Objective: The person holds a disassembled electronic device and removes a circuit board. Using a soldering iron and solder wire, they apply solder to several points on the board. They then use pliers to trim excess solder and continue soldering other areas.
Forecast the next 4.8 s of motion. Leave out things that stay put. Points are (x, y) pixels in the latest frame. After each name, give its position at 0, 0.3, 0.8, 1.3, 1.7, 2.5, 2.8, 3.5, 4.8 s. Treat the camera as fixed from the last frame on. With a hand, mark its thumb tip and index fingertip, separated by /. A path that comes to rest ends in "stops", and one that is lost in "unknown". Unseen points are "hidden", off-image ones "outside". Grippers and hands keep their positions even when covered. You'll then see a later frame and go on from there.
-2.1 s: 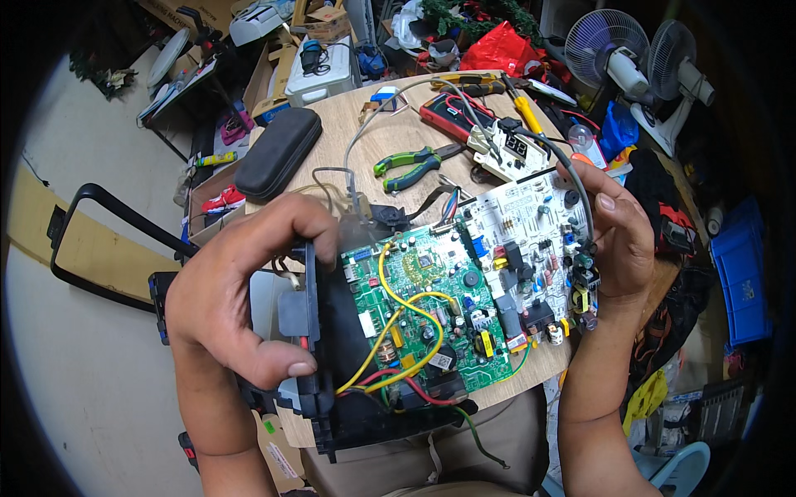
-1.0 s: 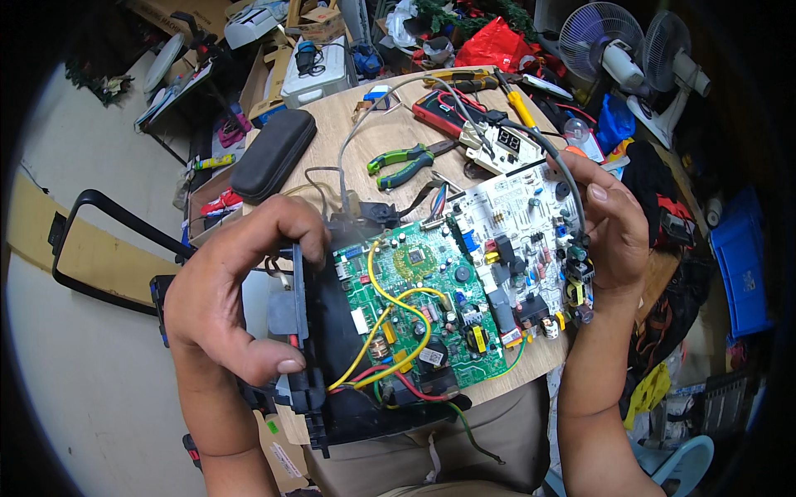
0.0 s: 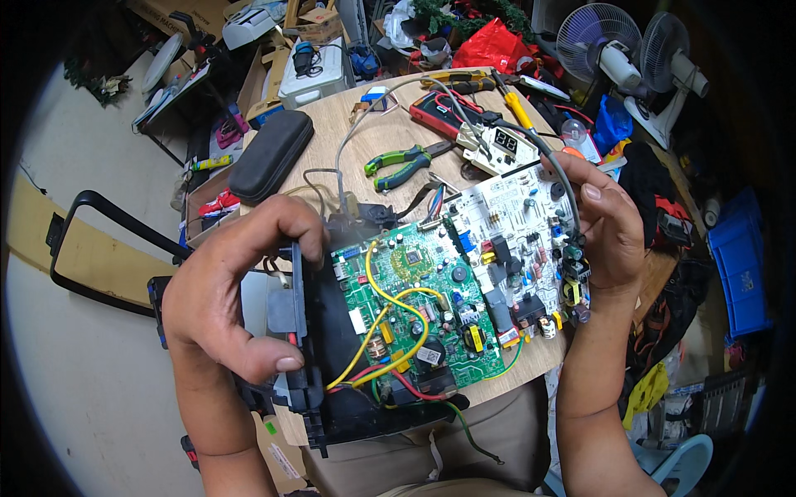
left hand: (293, 376)/(302, 256) (292, 377)/(304, 257) (290, 381)/(296, 261) (290, 384)/(293, 266) (286, 385)/(292, 267) (288, 381)/(287, 263) (293, 382)/(284, 261) (289, 385)/(282, 250) (280, 373)/(275, 243)
right hand: (594, 189)/(546, 157) (592, 187)/(544, 157) (596, 188)/(546, 157) (598, 188)/(548, 156) (597, 187)/(550, 154) (588, 194)/(544, 160) (584, 195)/(538, 159) (579, 191)/(534, 162) (574, 188)/(528, 157)

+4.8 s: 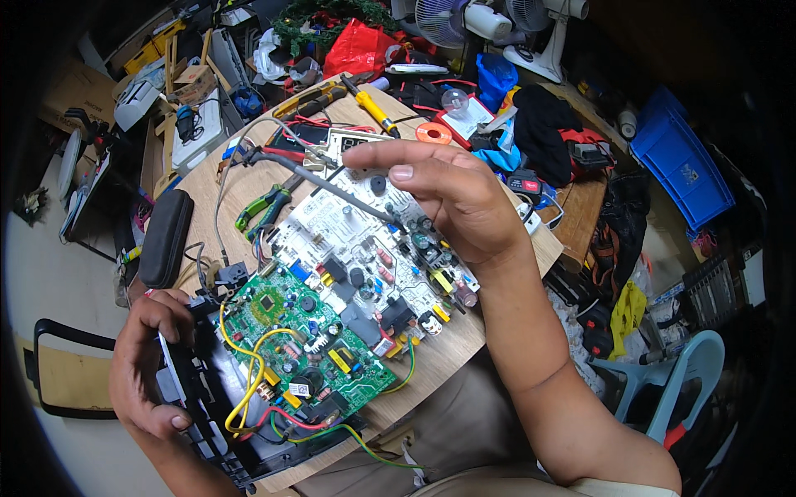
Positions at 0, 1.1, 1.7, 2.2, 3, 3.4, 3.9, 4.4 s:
white circuit board with green underside: (371, 261) (375, 263) (384, 255) (394, 247) stops
left hand: (192, 434)/(168, 329) (190, 429)/(162, 326) (202, 421)/(186, 326) (209, 420)/(193, 326) (210, 422)/(193, 329) (211, 423)/(192, 329) (208, 412)/(194, 330) (208, 412)/(195, 328)
right hand: (399, 174)/(350, 162) (383, 170)/(344, 164) (412, 160)/(372, 155) (423, 151)/(383, 147) stops

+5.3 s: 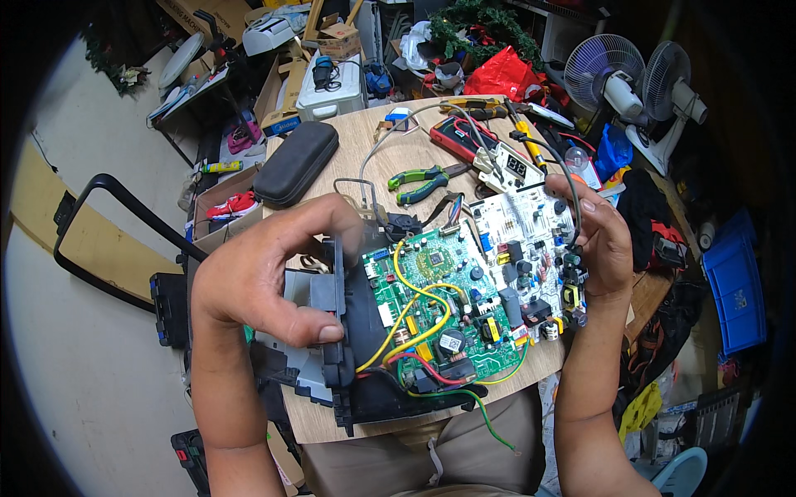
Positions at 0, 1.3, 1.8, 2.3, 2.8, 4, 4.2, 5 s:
white circuit board with green underside: (527, 263) (528, 263) (528, 263) (530, 262) (585, 283) (614, 354) (603, 368) (573, 440)
black plastic housing with green circuit board: (414, 322) (414, 321) (414, 320) (415, 314) (426, 294) (438, 286) stops
left hand: (332, 338)/(349, 252) (330, 336)/(350, 252) (331, 338)/(350, 252) (338, 319)/(357, 245) (375, 287)/(391, 221) (401, 286)/(414, 195) (492, 486)/(516, 420) (487, 465)/(476, 399)
right hand: (585, 204)/(550, 181) (585, 203)/(550, 180) (583, 203)/(550, 179) (575, 205)/(543, 184) (576, 242)/(556, 215) (633, 358)/(620, 313) (624, 354)/(603, 311) (601, 354)/(570, 301)

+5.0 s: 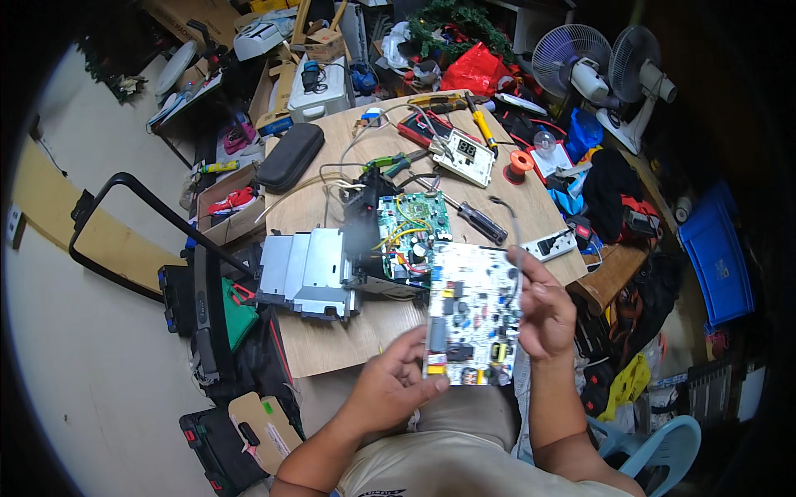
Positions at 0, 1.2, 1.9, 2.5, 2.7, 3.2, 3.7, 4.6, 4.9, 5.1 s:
white circuit board with green underside: (473, 313) (308, 162) (315, 127) (315, 127) (315, 127) (315, 127) (298, 159) (374, 285) (399, 175) (406, 162)
black plastic housing with green circuit board: (398, 239) (398, 239) (400, 246) (361, 170) (360, 154) (371, 155) stops
yellow-handled soldering iron: (479, 119) (479, 119) (479, 119) (479, 119) (479, 119) (479, 119) (479, 119) (479, 119) (476, 118) (495, 102)
left hand: (447, 387)/(436, 332) (285, 188)/(278, 177) (366, 257)/(334, 199) (317, 162)/(300, 124) (326, 149)/(309, 120) (337, 153)/(314, 134) (293, 168)/(284, 167) (334, 318)/(303, 261) (356, 242)/(335, 195) (370, 230)/(351, 188)
right hand: (538, 290)/(509, 249) (482, 299)/(476, 286) (467, 296)/(469, 266) (456, 264)/(472, 208) (446, 263)/(448, 233) (457, 262)/(453, 246) (455, 258)/(451, 246) (506, 123)/(488, 113) (491, 142)/(480, 137) (500, 125)/(496, 119)

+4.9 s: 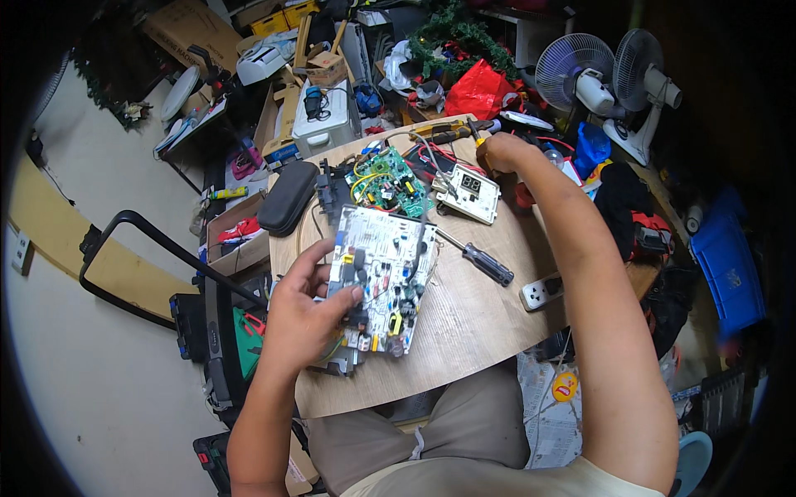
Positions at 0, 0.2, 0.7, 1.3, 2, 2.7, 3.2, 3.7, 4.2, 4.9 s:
white circuit board with green underside: (379, 280) (389, 256) (436, 328) (491, 366) (460, 354) (445, 371) (447, 348) (449, 346) (456, 345) (395, 356)
yellow-handled soldering iron: (480, 144) (499, 127) (601, 205) (530, 284) (519, 320) (539, 323) (543, 321) (544, 319) (545, 319) (523, 327)
left hand: (358, 296)/(335, 245) (371, 283)/(351, 236) (384, 296)/(375, 254) (427, 318)/(420, 287) (415, 335)/(414, 315) (418, 342)/(415, 322) (411, 384)/(399, 354) (446, 393)/(440, 335) (432, 389)/(437, 327) (360, 411)/(396, 324)
right hand: (497, 169)/(486, 163) (505, 150)/(501, 144) (594, 187)/(601, 202) (552, 299)/(547, 272) (540, 316)/(534, 303) (561, 333)/(553, 319) (567, 332)/(562, 316) (567, 331)/(563, 312) (567, 332)/(563, 313) (553, 334)/(544, 319)

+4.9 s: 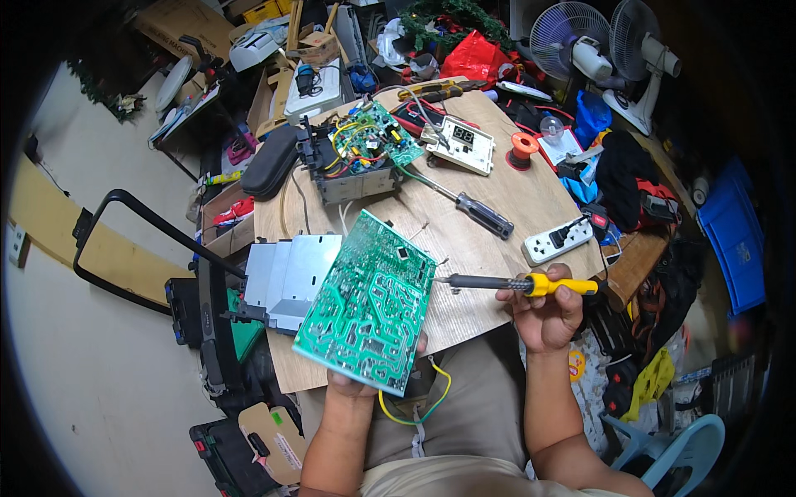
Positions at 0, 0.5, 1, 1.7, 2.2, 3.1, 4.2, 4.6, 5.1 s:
white circuit board with green underside: (367, 302) (369, 310) (383, 311) (417, 312) (453, 310) (390, 307) (396, 305) (409, 286) (414, 286)
yellow-handled soldering iron: (527, 285) (514, 287) (507, 296) (518, 290) (543, 283) (507, 295) (513, 291) (533, 291) (532, 280)
left hand: (335, 379)/(380, 279) (330, 318)/(386, 287) (340, 314)/(402, 293) (426, 409)/(402, 299) (445, 392)/(433, 310) (334, 331)/(395, 290) (371, 326)/(381, 306) (403, 356)/(404, 345) (417, 369)/(407, 359)
right hand: (562, 293)/(551, 276) (551, 295)/(538, 276) (544, 303)/(528, 285) (554, 291)/(538, 277) (568, 281)/(552, 268) (544, 297)/(527, 282) (552, 295)/(535, 281) (569, 299)/(554, 283) (564, 293)/(553, 273)

